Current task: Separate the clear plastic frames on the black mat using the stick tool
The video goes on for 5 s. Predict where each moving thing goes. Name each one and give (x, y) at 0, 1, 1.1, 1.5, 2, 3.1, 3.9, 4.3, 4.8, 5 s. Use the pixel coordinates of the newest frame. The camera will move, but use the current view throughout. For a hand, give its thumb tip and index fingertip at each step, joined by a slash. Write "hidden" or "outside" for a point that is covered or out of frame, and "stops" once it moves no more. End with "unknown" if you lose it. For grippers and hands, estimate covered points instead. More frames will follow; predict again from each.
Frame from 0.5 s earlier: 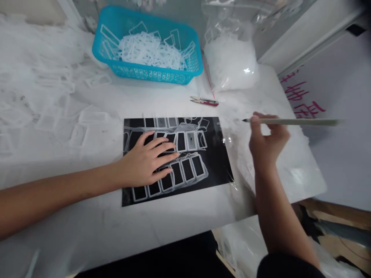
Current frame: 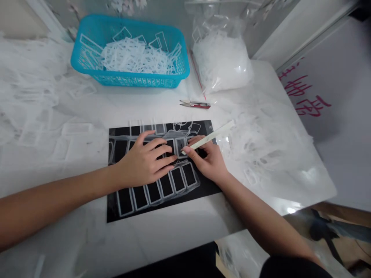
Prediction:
white stick tool: (209, 137) (197, 179) (213, 161) (238, 135) (284, 128) (208, 150) (210, 151) (204, 154) (321, 125) (335, 134)
left hand: (172, 164)/(177, 159) (171, 165)/(178, 161) (171, 165)/(179, 160) (171, 166)/(179, 160) (168, 160)/(173, 153) (185, 180)/(192, 159) (180, 159)/(183, 156) (179, 161)/(182, 163) (183, 164)/(184, 165) (187, 177)/(193, 168)
right hand: (186, 149)/(187, 151) (187, 159)/(179, 162) (196, 145)/(188, 145) (220, 126)/(217, 125) (252, 124)/(250, 121) (196, 154)/(196, 154) (199, 149)/(198, 156) (193, 152)/(192, 159) (279, 119)/(280, 121) (293, 120)/(293, 122)

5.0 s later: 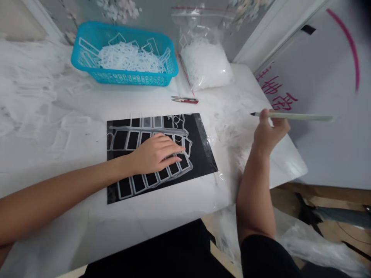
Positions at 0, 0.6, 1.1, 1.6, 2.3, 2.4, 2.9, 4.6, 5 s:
white stick tool: (293, 117) (205, 123) (174, 105) (174, 107) (183, 117) (192, 107) (176, 105) (243, 81) (156, 98)
left hand: (180, 159)/(184, 151) (156, 142)/(157, 131) (152, 145)/(155, 135) (153, 146)/(156, 136) (152, 147)/(156, 138) stops
right hand: (264, 108)/(264, 110) (197, 123)/(196, 126) (157, 116)/(160, 121) (157, 119)/(159, 122) (166, 114)/(163, 114) (171, 108)/(169, 109) (159, 117)/(158, 119) (220, 87)/(220, 88) (139, 114)/(143, 121)

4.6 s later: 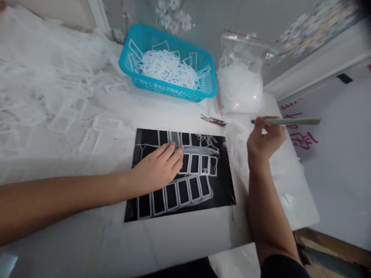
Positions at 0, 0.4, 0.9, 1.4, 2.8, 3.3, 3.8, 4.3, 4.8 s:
white stick tool: (286, 121) (198, 120) (195, 126) (196, 128) (189, 150) (203, 124) (197, 125) (197, 126) (194, 134)
left hand: (176, 165)/(182, 156) (175, 166)/(181, 157) (176, 166)/(181, 158) (176, 166)/(179, 159) (177, 163)/(179, 158) (175, 163)/(179, 159) (175, 164)/(180, 158) (176, 164)/(179, 158) (176, 164)/(176, 161)
right hand: (258, 119)/(255, 119) (177, 132)/(176, 138) (175, 135)/(175, 140) (176, 136)/(176, 140) (176, 141)/(170, 141) (180, 131)/(181, 135) (177, 136)/(175, 139) (175, 136)/(175, 139) (174, 139)/(174, 141)

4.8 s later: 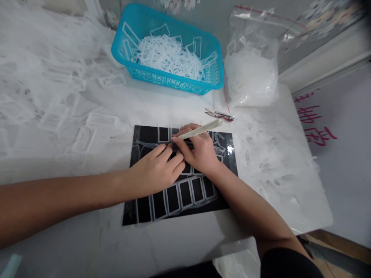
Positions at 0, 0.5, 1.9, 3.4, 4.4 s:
white stick tool: (197, 131) (192, 142) (314, 58) (197, 159) (208, 152)
sheet of joined clear plastic frames: (177, 148) (178, 147) (185, 145) (178, 140) (186, 145)
left hand: (177, 164)/(178, 161) (178, 164)/(181, 158) (183, 165)/(180, 158) (161, 112)/(165, 114) outside
right hand: (175, 137)/(175, 139) (183, 133)/(177, 132) (292, 67)/(282, 72) (187, 143)/(190, 143) (197, 138)/(196, 135)

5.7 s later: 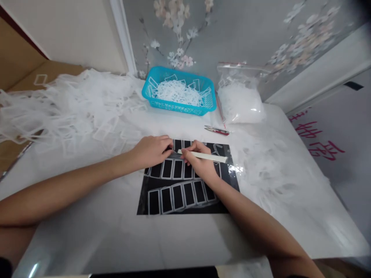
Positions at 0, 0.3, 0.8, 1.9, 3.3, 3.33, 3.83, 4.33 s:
white stick tool: (202, 155) (201, 157) (199, 156) (211, 157) (210, 159) (210, 159) (224, 153) (220, 158)
left hand: (172, 149)/(170, 148) (170, 148)/(168, 152) (170, 148)/(169, 151) (183, 146)/(182, 147) (177, 130)/(177, 135) (173, 123)/(173, 128) (179, 116)/(176, 115) (191, 147)/(189, 149)
right hand: (182, 149)/(188, 153) (181, 150)/(187, 156) (179, 150)/(185, 156) (192, 151)/(196, 156) (191, 151)/(198, 158) (191, 151)/(198, 158) (205, 146)/(210, 153) (202, 151)/(207, 157)

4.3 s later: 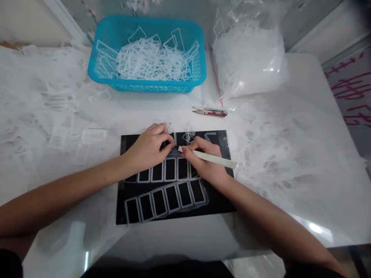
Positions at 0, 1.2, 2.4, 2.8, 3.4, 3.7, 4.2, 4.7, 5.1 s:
white stick tool: (208, 157) (214, 158) (180, 193) (203, 199) (189, 195) (188, 196) (190, 194) (214, 184) (203, 180)
sheet of joined clear plastic frames: (171, 154) (164, 150) (166, 148) (163, 159) (168, 152) (168, 152) (167, 154) (169, 156) (170, 152)
left hand: (173, 142)/(172, 145) (83, 103)/(76, 108) (100, 123)/(97, 122) (128, 164)/(126, 162) (158, 177)/(153, 174) (159, 175)/(149, 179) (99, 114)/(97, 108) (148, 158)/(147, 153) (171, 182)/(163, 180)
right hand: (184, 148)/(192, 156) (183, 148)/(193, 151) (157, 182)/(163, 188) (173, 180)/(173, 179) (171, 183)/(169, 183) (171, 184)/(168, 184) (172, 184)/(169, 185) (191, 173)/(190, 171) (186, 175)/(184, 173)

